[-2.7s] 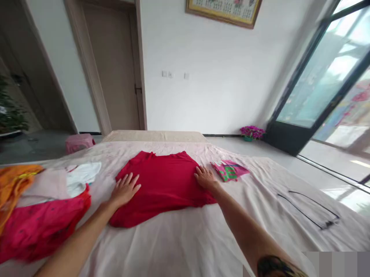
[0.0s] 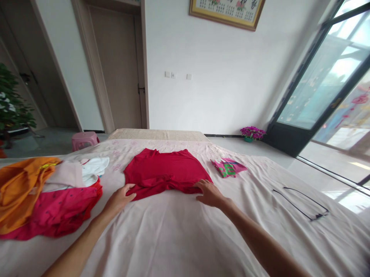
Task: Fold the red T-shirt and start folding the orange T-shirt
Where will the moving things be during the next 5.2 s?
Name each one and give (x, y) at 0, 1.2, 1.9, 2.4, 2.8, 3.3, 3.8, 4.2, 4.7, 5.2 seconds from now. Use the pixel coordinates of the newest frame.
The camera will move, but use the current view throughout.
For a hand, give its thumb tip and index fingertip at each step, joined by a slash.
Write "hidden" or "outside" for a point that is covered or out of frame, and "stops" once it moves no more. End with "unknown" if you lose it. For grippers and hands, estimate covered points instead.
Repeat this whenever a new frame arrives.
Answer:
red T-shirt with white lettering: (166, 171) (167, 177) (165, 178) (166, 176) (165, 174) stops
left hand: (135, 193)/(135, 185) (129, 199)/(131, 192) (146, 190)/(145, 188) (140, 178)/(140, 177) (140, 171)/(140, 171) (140, 174)/(140, 169) (139, 193)/(144, 185) stops

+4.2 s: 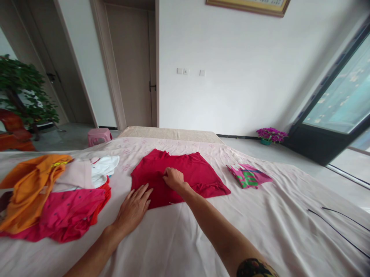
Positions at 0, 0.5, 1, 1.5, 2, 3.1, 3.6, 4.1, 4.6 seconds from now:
red T-shirt with white lettering: (175, 178) (175, 178) (175, 178) (174, 178) (168, 199) (169, 195) (169, 195) (165, 196) (163, 197)
left hand: (148, 200)/(153, 190) (147, 200)/(153, 189) (148, 200)/(151, 189) (129, 207)/(141, 204) unknown
right hand: (165, 176)/(165, 173) (159, 183)/(157, 173) (196, 177)/(194, 169) (219, 195)/(213, 195) (227, 223)/(218, 224) (201, 202)/(199, 197) (191, 211)/(187, 195) (171, 202)/(166, 188) (172, 199)/(161, 191)

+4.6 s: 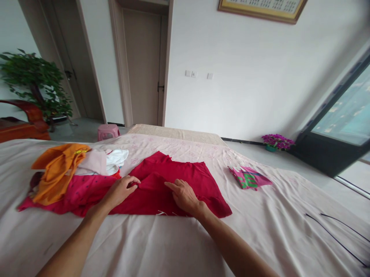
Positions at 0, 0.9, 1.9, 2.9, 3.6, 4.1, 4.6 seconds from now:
left hand: (136, 185)/(139, 184) (138, 177)/(138, 178) (151, 196)/(152, 182) (148, 158)/(146, 155) (144, 172)/(147, 176) (154, 169)/(154, 170) (144, 157)/(143, 158)
right hand: (175, 190)/(166, 182) (173, 181)/(172, 182) (194, 191)/(193, 182) (193, 167)/(188, 161) (203, 170)/(199, 170) (204, 171)/(199, 170) (206, 169)/(201, 168)

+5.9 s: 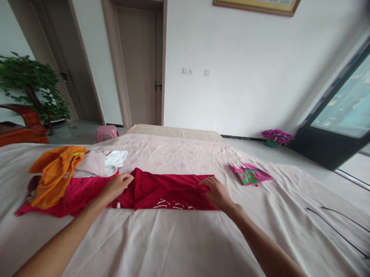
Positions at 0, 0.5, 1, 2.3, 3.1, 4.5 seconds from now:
red T-shirt with white lettering: (169, 192) (170, 191) (169, 192) (167, 191) (168, 194) (177, 192)
right hand: (211, 194)/(199, 189) (173, 194)/(162, 190) (174, 191)/(167, 190) (170, 172)/(169, 172) (179, 182)/(173, 181) (222, 175)/(216, 174)

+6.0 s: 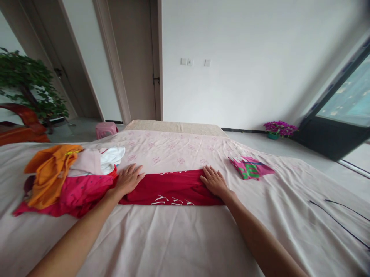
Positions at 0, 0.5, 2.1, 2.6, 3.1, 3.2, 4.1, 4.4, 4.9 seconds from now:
left hand: (142, 174)/(142, 167) (133, 176)/(129, 178) (136, 172)/(138, 156) (140, 175)/(145, 170) (138, 181)/(146, 179) (139, 176)/(146, 175) (140, 167)/(147, 166) (135, 187)/(143, 186) (138, 168)/(132, 168)
right hand: (202, 178)/(203, 168) (202, 177)/(204, 168) (179, 176)/(175, 174) (178, 172)/(179, 177) (176, 167)/(176, 168) (176, 166)/(176, 167) (175, 166)/(171, 165) (178, 184)/(172, 183) (201, 179)/(195, 179)

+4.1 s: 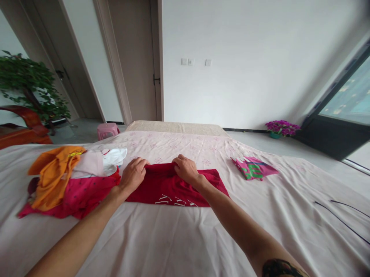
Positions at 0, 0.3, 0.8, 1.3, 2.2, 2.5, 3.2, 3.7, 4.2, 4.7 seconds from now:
left hand: (142, 168)/(149, 167) (138, 188)/(146, 187) (140, 169)/(135, 169) (139, 174)/(139, 167) (132, 171)/(136, 171) unknown
right hand: (177, 167)/(174, 166) (181, 185)/(175, 184) (203, 180)/(197, 180) (207, 195)/(203, 183) (223, 182)/(216, 186) (218, 170)/(212, 168) (198, 186)/(198, 175) (187, 191)/(187, 177) (210, 186)/(210, 176) (221, 177)/(219, 173)

